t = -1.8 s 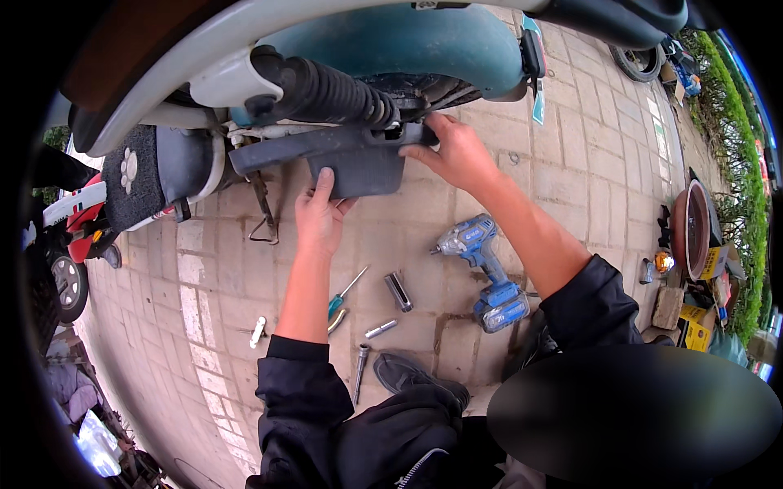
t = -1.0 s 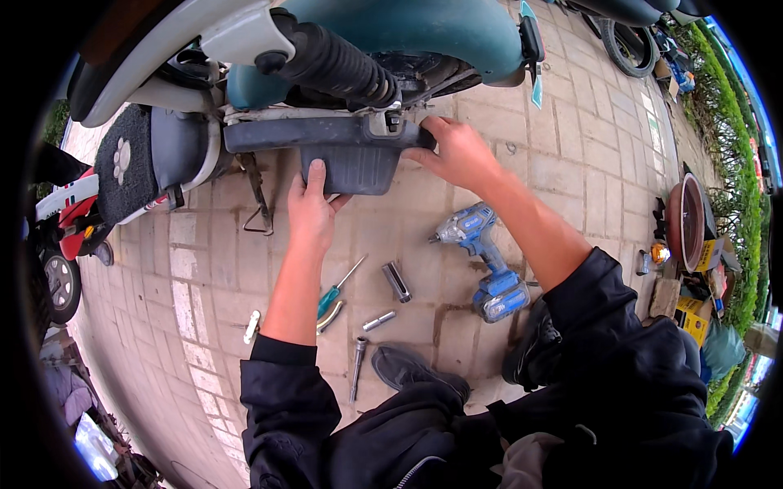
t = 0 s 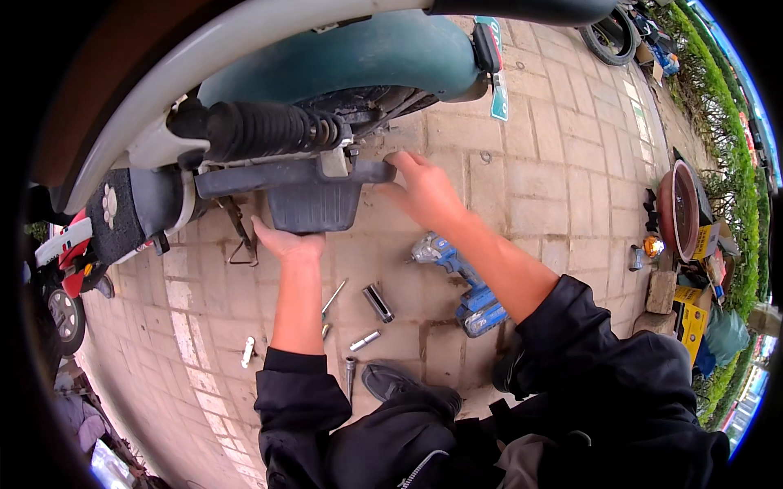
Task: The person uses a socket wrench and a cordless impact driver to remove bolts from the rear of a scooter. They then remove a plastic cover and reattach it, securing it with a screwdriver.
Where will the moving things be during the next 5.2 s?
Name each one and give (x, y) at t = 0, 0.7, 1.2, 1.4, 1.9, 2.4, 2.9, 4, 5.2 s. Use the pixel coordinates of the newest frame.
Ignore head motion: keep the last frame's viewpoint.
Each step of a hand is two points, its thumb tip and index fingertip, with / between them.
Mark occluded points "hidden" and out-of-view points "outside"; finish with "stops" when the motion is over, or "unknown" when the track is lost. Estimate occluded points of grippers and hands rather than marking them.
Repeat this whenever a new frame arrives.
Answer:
dark gray plastic swingarm cover: (308, 189) (307, 198) (311, 181) (308, 172) stops
green-handled screwdriver: (328, 303) (328, 303) (328, 303) (328, 303) (328, 303) (328, 303) (328, 303) (367, 344) (433, 367)
left hand: (255, 214)/(281, 185) (264, 199)/(275, 187) (253, 222)/(281, 210) (246, 190)/(277, 166) (282, 193)/(299, 184) (252, 276)/(259, 272) (268, 349)/(261, 346) (259, 353)/(256, 357) (232, 366)/(226, 351)
right hand: (384, 191)/(390, 167) (381, 194)/(384, 171) (384, 171)/(399, 135) (369, 158)/(390, 130) (374, 156)/(393, 132) (373, 175)/(362, 188) (329, 315)/(345, 324) (350, 337)/(356, 338) (408, 389)/(306, 250)

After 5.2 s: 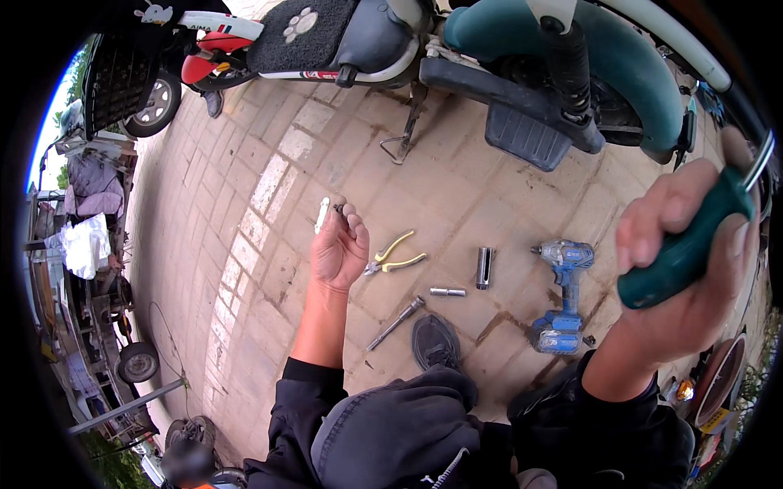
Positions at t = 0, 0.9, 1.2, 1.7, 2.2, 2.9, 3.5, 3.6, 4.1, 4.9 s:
green-handled screwdriver: (716, 214) (466, 287) (464, 274) (469, 264) (490, 244) (495, 232) (470, 224) (468, 224) (498, 226) (499, 228)
small dark screw: (339, 209) (383, 207) (398, 200) (451, 174) (500, 186) (504, 175) (508, 166) (512, 160) (514, 165) hidden
left hand: (331, 216)/(337, 200) (365, 199)/(384, 201) (383, 194)/(398, 198) (440, 167)/(451, 174) (494, 171)/(493, 162) (692, 90)/(660, 25) (436, 236)/(441, 242) (442, 247)/(449, 248) (481, 255)/(486, 249) (489, 257)/(491, 243)
right hand: (708, 217)/(672, 127) (473, 290)/(448, 272) (469, 289)/(456, 262) (473, 255)/(458, 251) (491, 238)/(481, 244) (502, 225)/(488, 230) (475, 214)/(471, 213) (477, 210)/(473, 210) (502, 207)/(501, 201) (552, 171)/(534, 175)

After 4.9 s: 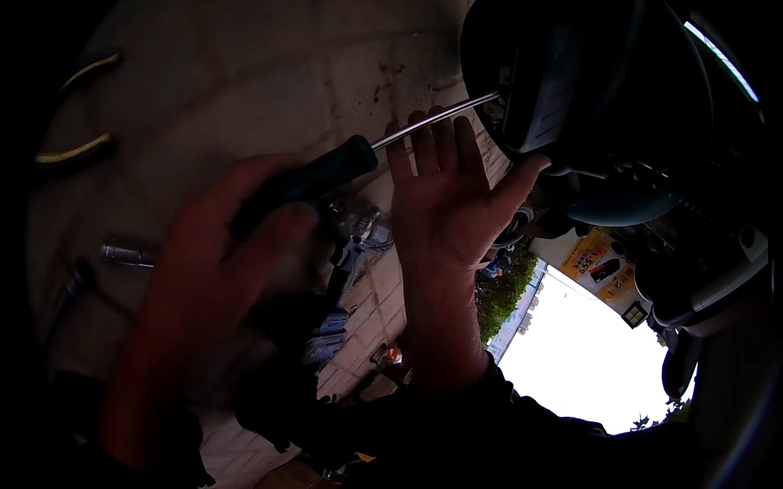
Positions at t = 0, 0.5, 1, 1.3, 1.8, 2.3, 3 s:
green-handled screwdriver: (351, 159) (367, 163) (312, 172) (337, 158) (373, 156) (393, 178) (385, 132)
left hand: (298, 218)/(296, 171) (308, 229)/(308, 185) (263, 239)/(257, 193) (279, 221)/(279, 176) (324, 216)/(317, 176) (351, 226)/(351, 213) (321, 154)/(327, 159)
right hand: (535, 163)/(459, 112) (566, 134)/(535, 99) (510, 123)/(504, 97) (524, 112)/(514, 88) (501, 120)/(486, 103) (509, 122)/(489, 100) (508, 109)/(494, 85)

